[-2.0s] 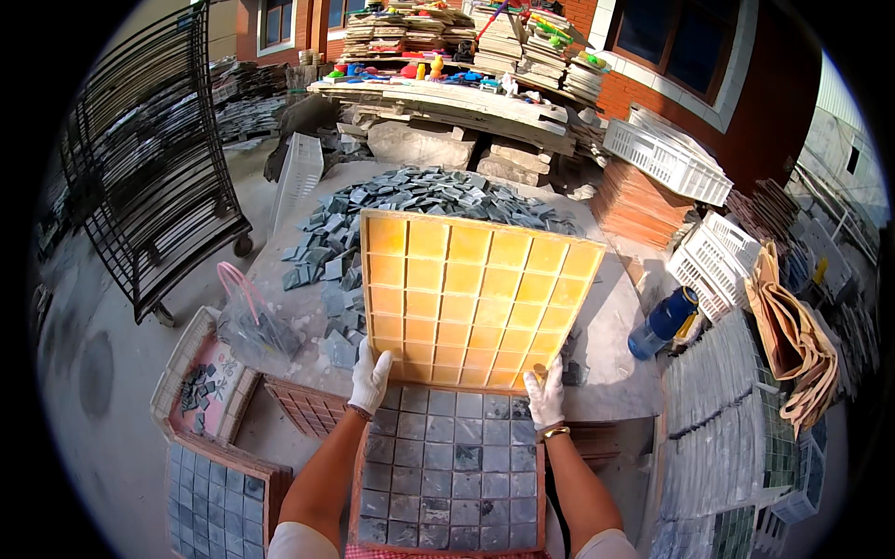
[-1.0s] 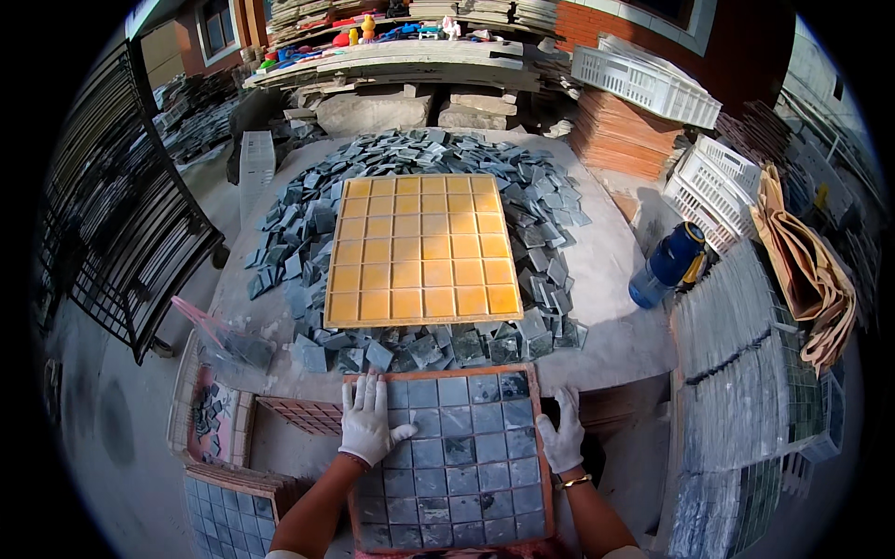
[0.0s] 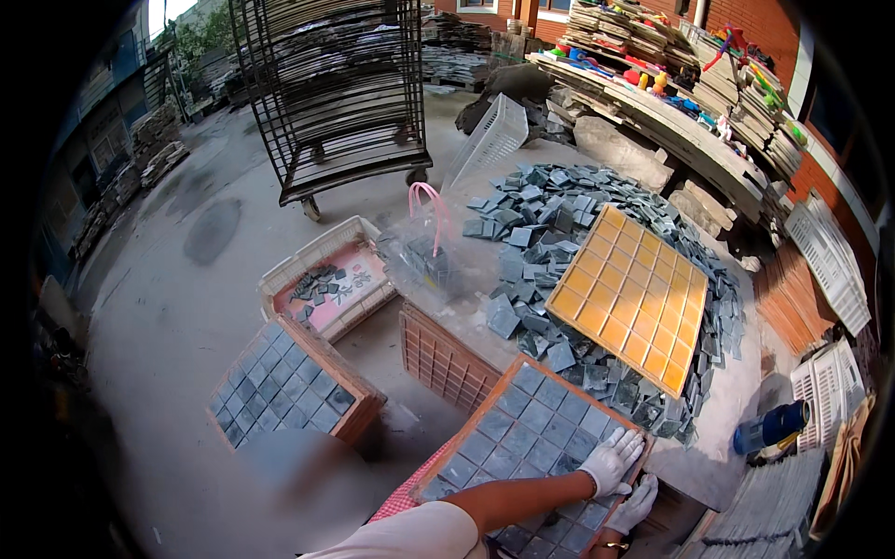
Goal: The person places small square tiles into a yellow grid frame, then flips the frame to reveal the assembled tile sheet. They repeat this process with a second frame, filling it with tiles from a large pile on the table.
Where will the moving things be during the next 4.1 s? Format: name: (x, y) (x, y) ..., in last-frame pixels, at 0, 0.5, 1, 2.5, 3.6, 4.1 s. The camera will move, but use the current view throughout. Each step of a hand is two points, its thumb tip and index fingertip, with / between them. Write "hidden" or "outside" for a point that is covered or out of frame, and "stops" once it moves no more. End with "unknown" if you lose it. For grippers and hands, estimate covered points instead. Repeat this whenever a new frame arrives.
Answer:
left hand: (628, 495)/(640, 444) (524, 446)/(524, 394) outside/(619, 524) outside/(603, 556) (460, 467)/(443, 433) (429, 449)/(434, 445)
right hand: (651, 483)/(651, 476) (636, 494)/(634, 486) (646, 526)/(642, 516) (641, 534)/(648, 521) (578, 543)/(581, 535) (587, 538)/(579, 540)

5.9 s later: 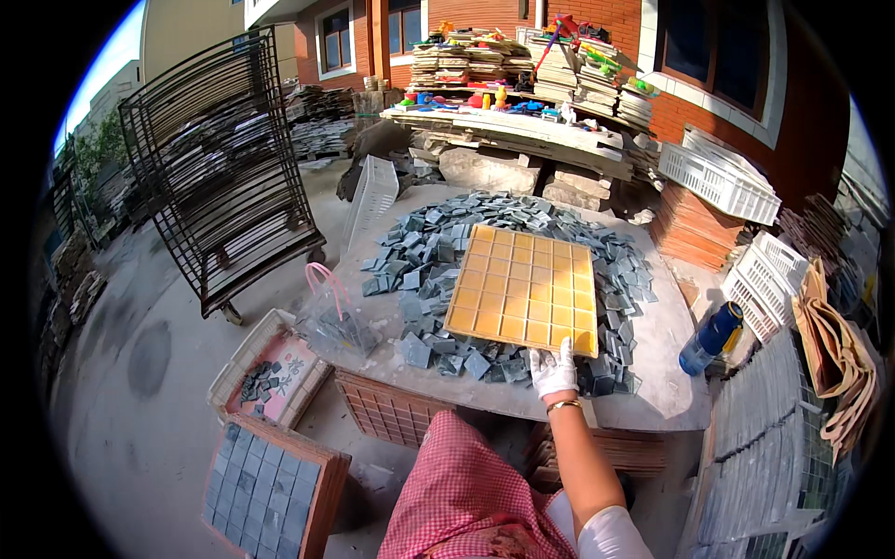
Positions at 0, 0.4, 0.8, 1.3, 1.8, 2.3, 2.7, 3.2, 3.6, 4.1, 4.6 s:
yellow grid frame: (524, 286) (531, 348) (519, 481) (514, 481) (511, 460) stops
bunch of loose gray-green tiles: hidden hidden hidden hidden hidden (539, 312) (536, 326) (531, 360) (517, 371) (525, 399) (511, 449)
left hand: (257, 537)/(259, 543) (321, 482)/(344, 480) (439, 502)/(443, 492) (438, 499)/(436, 487) (430, 445)/(417, 430) (513, 303)/(508, 283) (527, 308)/(520, 294) (528, 341)/(524, 319) (489, 354)/(479, 332) (524, 366)/(514, 343) (495, 461)/(498, 431)
right hand: (570, 339)/(549, 337) (599, 412)/(589, 406) (591, 550)/(572, 543) (595, 558)/(578, 550) (590, 509)/(596, 500) (571, 304)/(583, 293) (544, 303)/(566, 291) (527, 351)/(536, 342) (535, 339)/(553, 324) (523, 359)/(527, 337) (511, 466)/(512, 438)

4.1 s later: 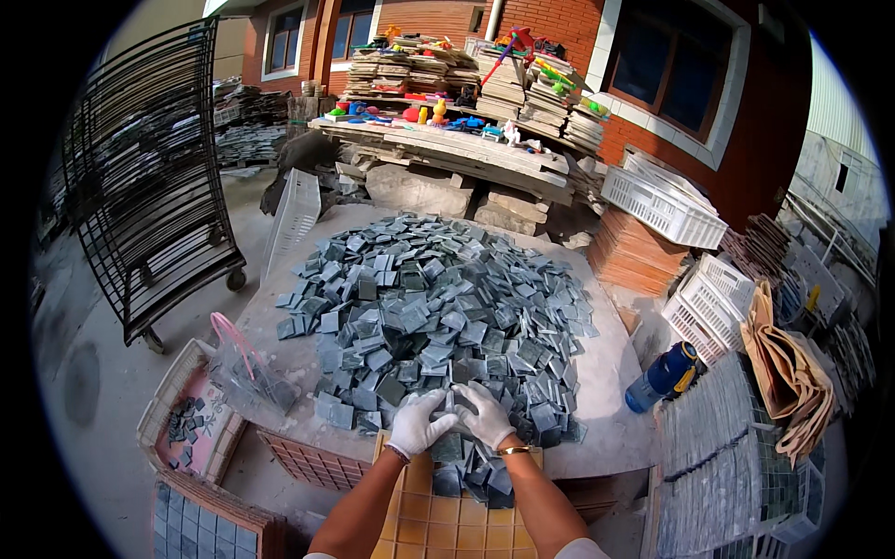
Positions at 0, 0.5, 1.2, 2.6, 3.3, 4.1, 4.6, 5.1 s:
bunch of loose gray-green tiles: (461, 454) (453, 513) (454, 511) (464, 489) stops
dark green square tile: hidden hidden hidden hidden (522, 554) outside stops
left hand: (457, 421)/(443, 394) (438, 524)/(436, 494) (423, 548)/(407, 508) (397, 523)/(393, 500) (450, 546)/(464, 517) outside outside outside
right hand: (454, 409)/(457, 385) (456, 526)/(453, 500) (483, 547)/(499, 517) (487, 555)/(493, 533) (524, 550)/(519, 541) outside outside outside/(487, 557)

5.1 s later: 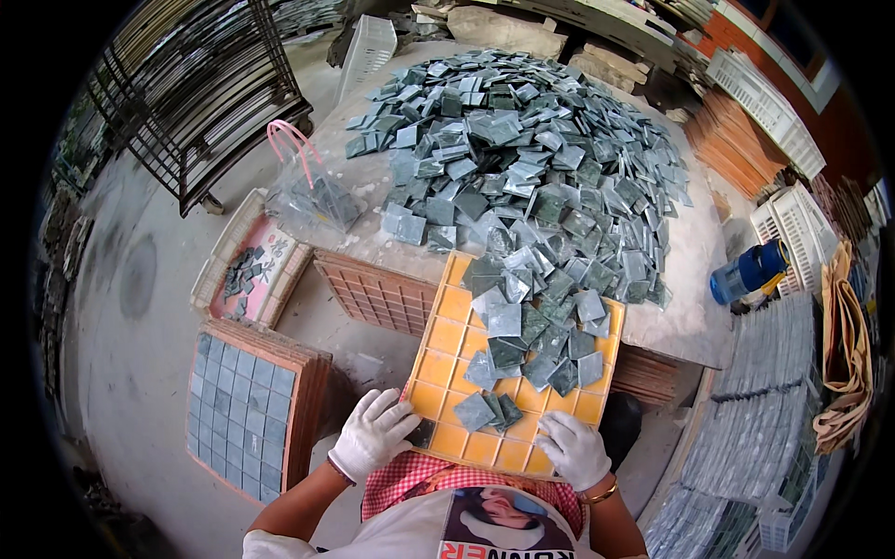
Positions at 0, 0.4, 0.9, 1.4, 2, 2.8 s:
gray square tile: (473, 412) (473, 412) (461, 424) (444, 441) (452, 444) (444, 458)
dark green square tile: (508, 412) (503, 414) (545, 435) (544, 458) (540, 462) (535, 468)
gray-green square tile: (494, 409) (494, 409) (494, 409) (494, 409) (494, 409) (496, 443)
left hand: (410, 450)/(419, 418) (444, 451)/(444, 409) (452, 438)/(461, 408) (428, 459)/(442, 427) (435, 454)/(446, 432) (435, 480)/(434, 443)
right hand: (536, 442)/(541, 423) (494, 430)/(510, 392) (556, 432)/(556, 423) (546, 461)/(551, 445) (518, 460)/(527, 428) (498, 434)/(502, 420)

